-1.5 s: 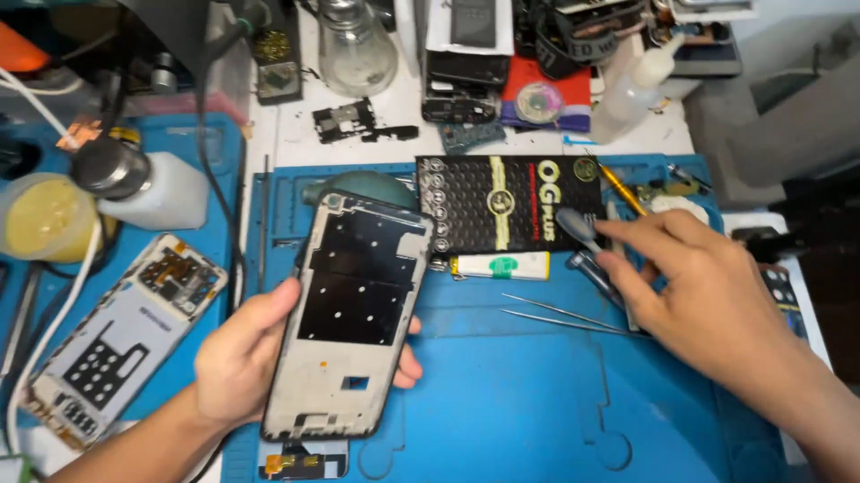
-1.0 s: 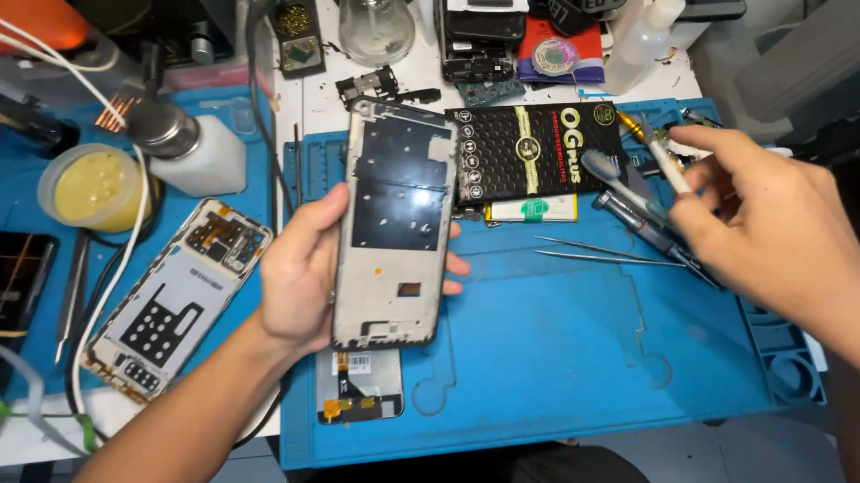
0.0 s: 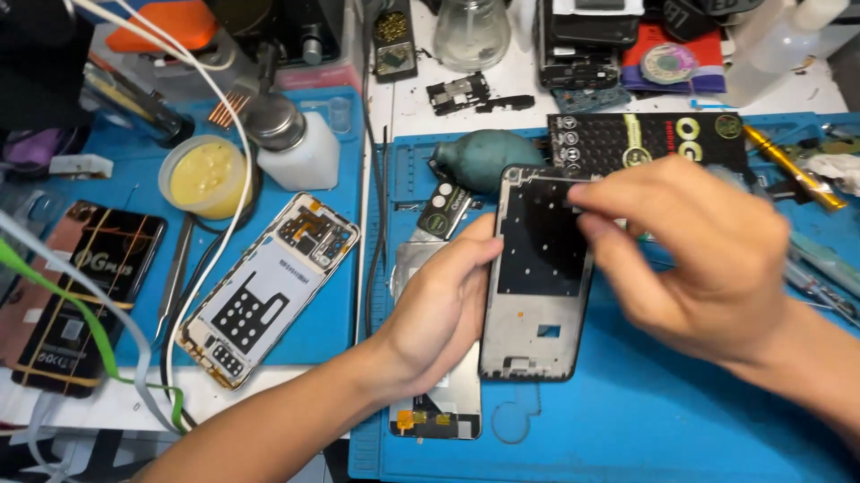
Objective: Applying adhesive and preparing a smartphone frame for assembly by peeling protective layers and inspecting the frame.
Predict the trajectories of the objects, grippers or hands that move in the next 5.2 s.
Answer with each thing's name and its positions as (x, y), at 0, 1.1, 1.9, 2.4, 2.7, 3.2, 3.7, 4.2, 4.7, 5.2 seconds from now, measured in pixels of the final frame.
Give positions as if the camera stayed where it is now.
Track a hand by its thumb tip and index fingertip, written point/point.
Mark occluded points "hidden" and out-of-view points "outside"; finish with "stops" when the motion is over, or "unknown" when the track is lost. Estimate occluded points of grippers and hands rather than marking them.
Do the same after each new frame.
smartphone midframe with black panel: (540, 274) (531, 213) (534, 217) (534, 228) (532, 231) (543, 235) (546, 235) (543, 236) stops
white-handled craft knife: hidden (679, 264) (685, 273) (680, 275) (681, 277) (685, 299) (687, 301) (681, 310) (683, 295) (684, 293)
left hand: (498, 239)/(551, 217) (489, 232)/(531, 199) (486, 228)/(522, 217) (486, 227)/(526, 205) (486, 228)/(516, 216) (492, 234)/(532, 215) (492, 233)/(532, 207) (489, 228)/(523, 193) (486, 229)/(519, 189) (485, 225)/(519, 182)
right hand: (593, 210)/(579, 195) (520, 253)/(513, 246) (514, 256)/(509, 251) (508, 269)/(509, 265) (511, 272)/(511, 269) (517, 272)/(513, 274) (520, 269)/(515, 274) (520, 293)/(521, 298) (518, 303)/(527, 309) (520, 303)/(534, 312)

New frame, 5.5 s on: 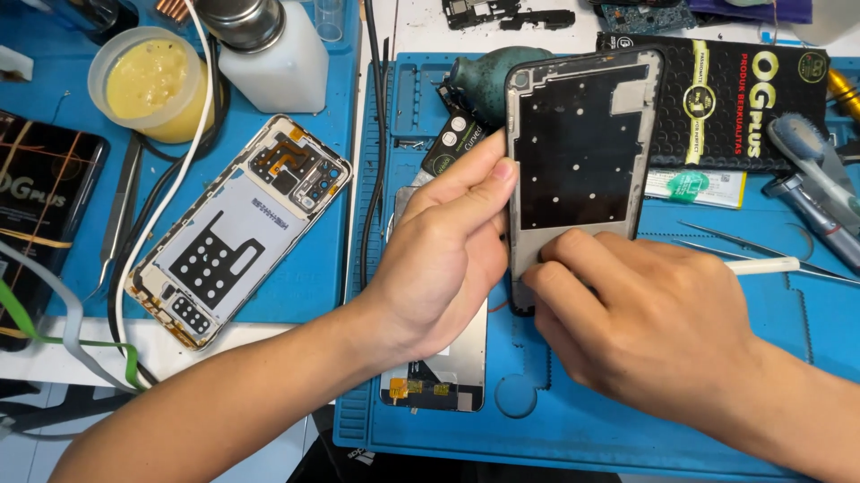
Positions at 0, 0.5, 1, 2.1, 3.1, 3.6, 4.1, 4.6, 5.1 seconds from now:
smartphone midframe with black panel: (580, 181) (580, 179) (578, 178) (560, 167) (534, 161) (538, 166) (566, 201) (564, 200) (556, 206)
white-handled craft knife: (755, 267) (756, 260) (740, 255) (689, 185) (696, 244) (587, 266) (549, 332) (549, 332) (549, 341)
left hand: (516, 163)/(560, 112) (518, 162)/(562, 111) (516, 159)/(561, 118) (499, 141)/(541, 112) (482, 137)/(514, 98) (491, 140)/(522, 110) (522, 161)/(556, 134) (548, 208)/(552, 132) (541, 206)/(542, 143)
right hand: (541, 279)/(562, 288) (543, 274)/(562, 280) (544, 299)/(569, 306) (634, 169)/(628, 164) (524, 305)/(535, 295) (552, 303)/(537, 271) (556, 344)/(520, 333) (554, 352)/(520, 331) (552, 359)/(518, 345)

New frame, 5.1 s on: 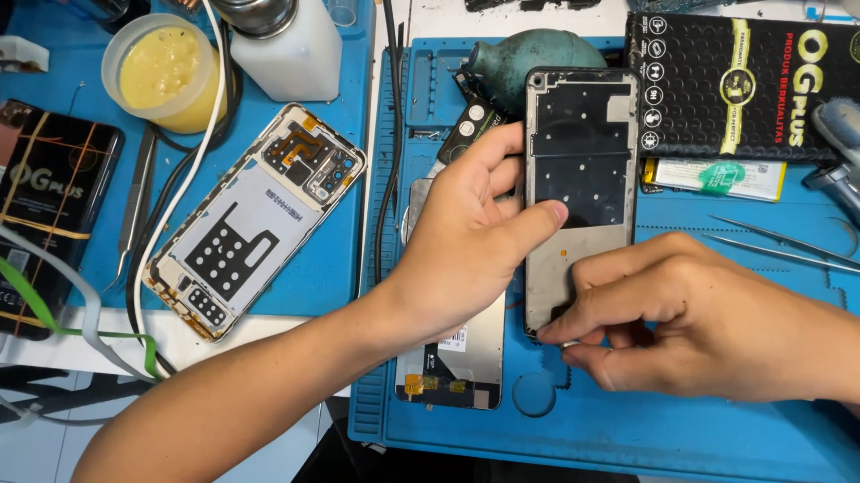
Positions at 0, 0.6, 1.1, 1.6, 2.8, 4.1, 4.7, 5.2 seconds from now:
smartphone midframe with black panel: (580, 204) (582, 204) (581, 204) (588, 200) (616, 194) (607, 197) stops
left hand: (564, 204)/(566, 137) (564, 204)/(566, 138) (567, 207)/(566, 137) (568, 207)/(571, 135) (584, 213)/(583, 115) stops
right hand: (572, 364)/(537, 348) (573, 364)/(539, 351) (574, 363)/(550, 361) (582, 366)/(547, 351) (576, 357)/(545, 340) (575, 361)/(541, 335) (575, 340)/(545, 324) (568, 340)/(538, 321)

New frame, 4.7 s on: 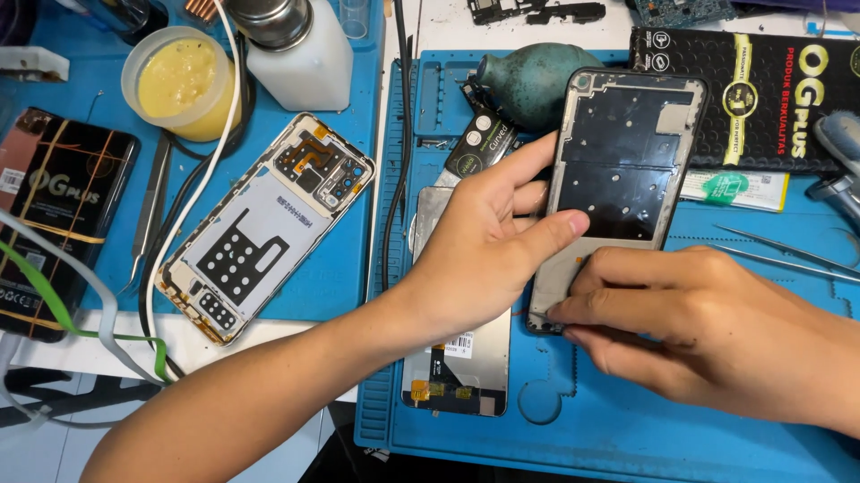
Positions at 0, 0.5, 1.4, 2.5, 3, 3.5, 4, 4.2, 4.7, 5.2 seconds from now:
smartphone midframe with black panel: (615, 203) (615, 201) (617, 201) (542, 135) (541, 150) (545, 187) (545, 223) (543, 225) (549, 238) (547, 236)
white-handled craft knife: hidden hidden hidden (765, 354) (735, 352) (735, 340) (790, 360) (740, 351) (734, 337) (735, 336)
left hand: (586, 219)/(591, 125) (587, 217)/(590, 126) (587, 220)/(589, 127) (544, 198)/(544, 163) (548, 222)/(511, 251) (568, 236)/(526, 264) (560, 252)/(515, 285) (562, 251)/(525, 287) (562, 262)/(514, 289) (562, 257)/(526, 287)
right hand: (581, 346)/(551, 329) (573, 346)/(544, 327) (578, 348)/(553, 330) (662, 298)/(620, 295) (628, 286)/(599, 273) (617, 279)/(593, 279) (625, 273)/(596, 277) (613, 283)/(588, 290) (617, 275)/(598, 293) (616, 272)/(597, 291)

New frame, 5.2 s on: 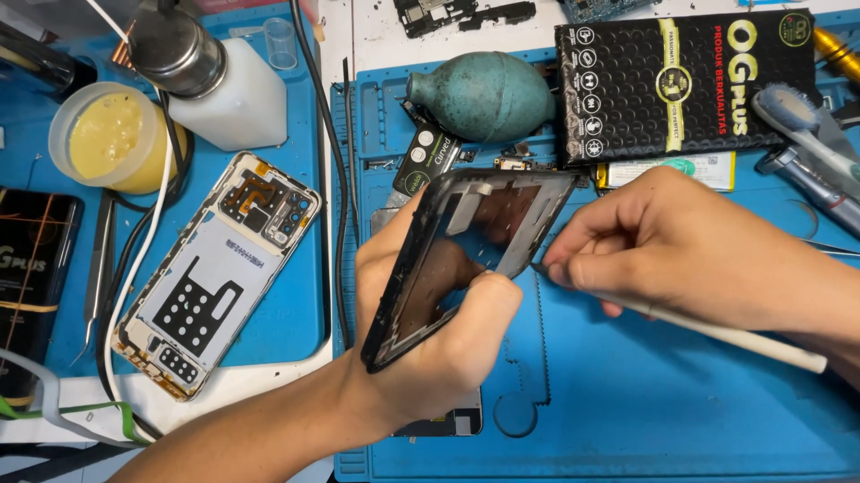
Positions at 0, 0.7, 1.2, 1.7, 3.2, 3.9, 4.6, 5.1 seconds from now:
smartphone midframe with black panel: (465, 255) (462, 243) (455, 227) (453, 226) (460, 228) stops
white-handled craft knife: (688, 322) (694, 316) (703, 308) (714, 294) (715, 300) (704, 297) (681, 314) (715, 303)
left hand: (485, 274)/(448, 311) (485, 271)/(453, 311) (481, 258)/(432, 298) (475, 262)/(440, 289) (460, 258)/(445, 317) (473, 258)/(425, 297) (477, 260)/(427, 298) (489, 269)/(440, 313)
right hand: (568, 270)/(553, 290) (567, 272)/(554, 284) (572, 256)/(557, 267) (576, 254)/(565, 261) (582, 255)/(570, 269) (577, 257)/(563, 276) (558, 277)/(544, 294) (582, 290)/(568, 296)

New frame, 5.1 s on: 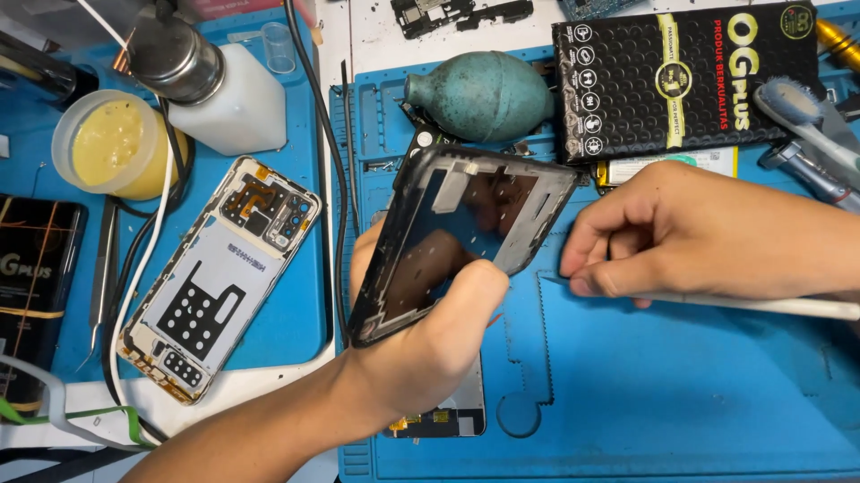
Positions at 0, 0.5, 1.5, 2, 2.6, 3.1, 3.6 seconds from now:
smartphone midframe with black panel: (461, 235) (443, 179) (436, 172) stops
white-handled craft knife: (719, 301) (778, 274) (759, 166) (771, 165) hidden hidden (633, 172)
left hand: (488, 270)/(439, 315) (463, 231)/(451, 251) (452, 222)/(417, 238) (454, 219)/(426, 239) (456, 226)/(428, 244) (457, 225)/(433, 244) (455, 227)/(418, 243)
right hand: (585, 289)/(571, 295) (656, 256)/(598, 254) (570, 242)/(552, 235) (608, 233)/(570, 215) (594, 186)/(600, 172) (592, 174)/(606, 167) (592, 171)/(625, 159)

